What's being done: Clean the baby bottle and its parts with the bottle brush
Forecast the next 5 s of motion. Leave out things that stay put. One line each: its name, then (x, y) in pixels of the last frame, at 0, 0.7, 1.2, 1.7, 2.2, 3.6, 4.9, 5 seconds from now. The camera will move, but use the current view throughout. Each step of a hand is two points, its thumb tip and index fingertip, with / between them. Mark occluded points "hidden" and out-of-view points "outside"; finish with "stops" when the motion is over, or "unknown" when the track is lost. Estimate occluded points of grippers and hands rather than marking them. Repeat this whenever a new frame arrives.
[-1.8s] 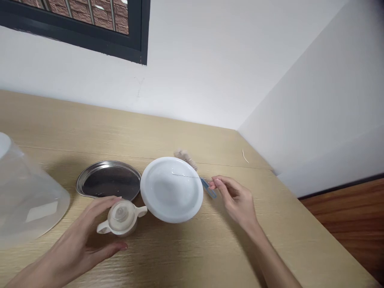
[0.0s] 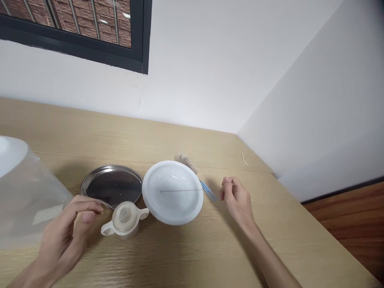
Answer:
clear bottle cap: (125, 215) (125, 215) (121, 218) (124, 211) (131, 200) (190, 202) (171, 181) (170, 182)
left hand: (92, 212)/(101, 211) (71, 229)/(87, 232) (130, 233)/(131, 209) (135, 234)/(129, 222) (137, 233)/(136, 218) (135, 233)/(126, 201) (132, 230)/(125, 202) (132, 232)/(125, 203)
right hand: (224, 177)/(223, 189) (232, 180)/(228, 176) (87, 249)/(127, 215) (113, 219)/(127, 211) (113, 209)/(126, 201) (187, 216)/(182, 191) (168, 184)/(167, 174) (168, 184)/(166, 174)

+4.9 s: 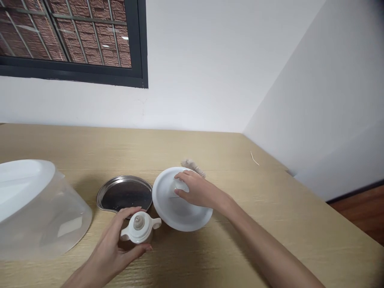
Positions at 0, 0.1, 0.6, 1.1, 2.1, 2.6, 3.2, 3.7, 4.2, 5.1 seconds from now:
white screw collar ring: (140, 226) (139, 226) (139, 226) (139, 227) (134, 227) (133, 222) (142, 201) (192, 174) (197, 182) (194, 194)
clear silicone nipple: (139, 222) (139, 221) (139, 221) (140, 221) (140, 217) (140, 214) (154, 194) (177, 181) (178, 193) (190, 176)
bottle straw with translucent disc: hidden hidden hidden hidden hidden hidden (139, 211) (166, 184) (172, 192) (180, 176)
left hand: (147, 238)/(138, 211) (147, 240)/(138, 211) (143, 237)/(142, 213) (143, 240)/(145, 216) (143, 242)/(146, 220) (147, 242)/(145, 220) (144, 214)/(147, 209) (161, 190)/(166, 194) (168, 190)/(168, 189) (180, 174)/(178, 186)
right hand: (177, 190)/(175, 181) (177, 190)/(175, 181) (181, 187)/(179, 181) (126, 248)/(145, 218) (133, 238)/(145, 219) (131, 235)/(136, 221) (144, 208)/(144, 194) (199, 164)/(191, 181) (195, 185)/(191, 178) (187, 188)/(183, 168)

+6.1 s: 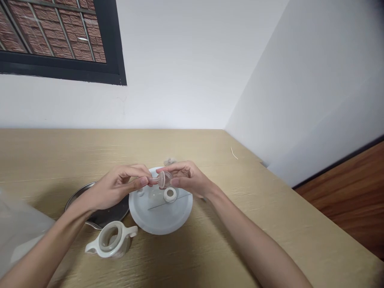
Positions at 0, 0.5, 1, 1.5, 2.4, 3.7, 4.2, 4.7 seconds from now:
clear silicone nipple: (166, 180) (173, 169) (170, 178) (166, 181) stops
bottle straw with translucent disc: (154, 180) (145, 165) (151, 176) (149, 180) (157, 184) stops
left hand: (149, 180)/(154, 191) (140, 168)/(146, 177) (154, 178)/(153, 188) (154, 178)/(146, 190) (92, 196)/(119, 203) (108, 246)/(116, 222) unknown
right hand: (170, 184)/(158, 171) (176, 170)/(164, 161) (169, 188)/(162, 176) (167, 186)/(163, 181) (181, 155)/(185, 171) (205, 179)/(205, 182) (210, 178)/(210, 178) (210, 179)/(210, 179)

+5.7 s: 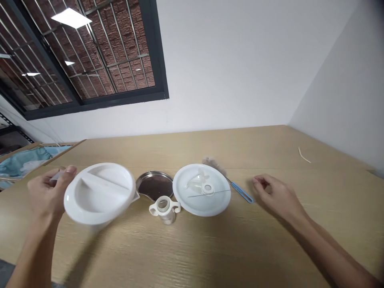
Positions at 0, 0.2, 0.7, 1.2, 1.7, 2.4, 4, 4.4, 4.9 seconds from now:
plastic pitcher with white lid: (100, 196) (117, 194) (128, 188) (135, 186) (136, 187) (136, 183) hidden (194, 162) (170, 171)
left hand: (72, 171)/(66, 185) (95, 165)/(88, 175) (140, 165)/(123, 167) (155, 171)/(138, 171) (159, 173)/(139, 174) (157, 176)/(134, 172) unknown
right hand: (253, 180)/(254, 183) (255, 180)/(255, 184) (256, 180)/(257, 187) (266, 179)/(283, 193) (263, 179)/(281, 194) (261, 180)/(280, 195) (275, 174)/(294, 192) (276, 174)/(290, 192) (279, 172)/(290, 189)

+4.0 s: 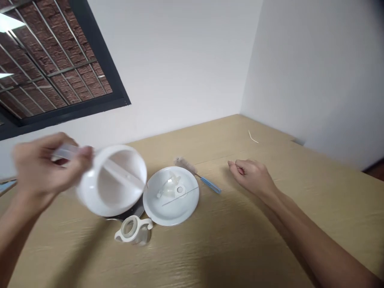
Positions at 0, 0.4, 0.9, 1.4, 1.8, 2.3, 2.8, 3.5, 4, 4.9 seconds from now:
plastic pitcher with white lid: hidden (167, 167) (142, 185) (150, 161) (152, 178) (142, 159) (158, 176) (160, 174) (134, 180) (135, 181)
right hand: (230, 163)/(246, 176) (230, 163)/(243, 176) (232, 161)/(243, 174) (230, 161)/(225, 161) (230, 159)/(234, 171) (228, 161)/(232, 174) (233, 172)/(218, 156) (222, 162)/(233, 179) (225, 160)/(242, 178) (229, 165)/(230, 169)

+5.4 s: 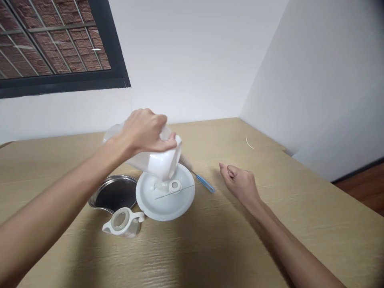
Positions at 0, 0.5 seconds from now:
plastic pitcher with white lid: (149, 154) (152, 178)
left hand: (172, 137)/(157, 137) (180, 155)/(165, 154)

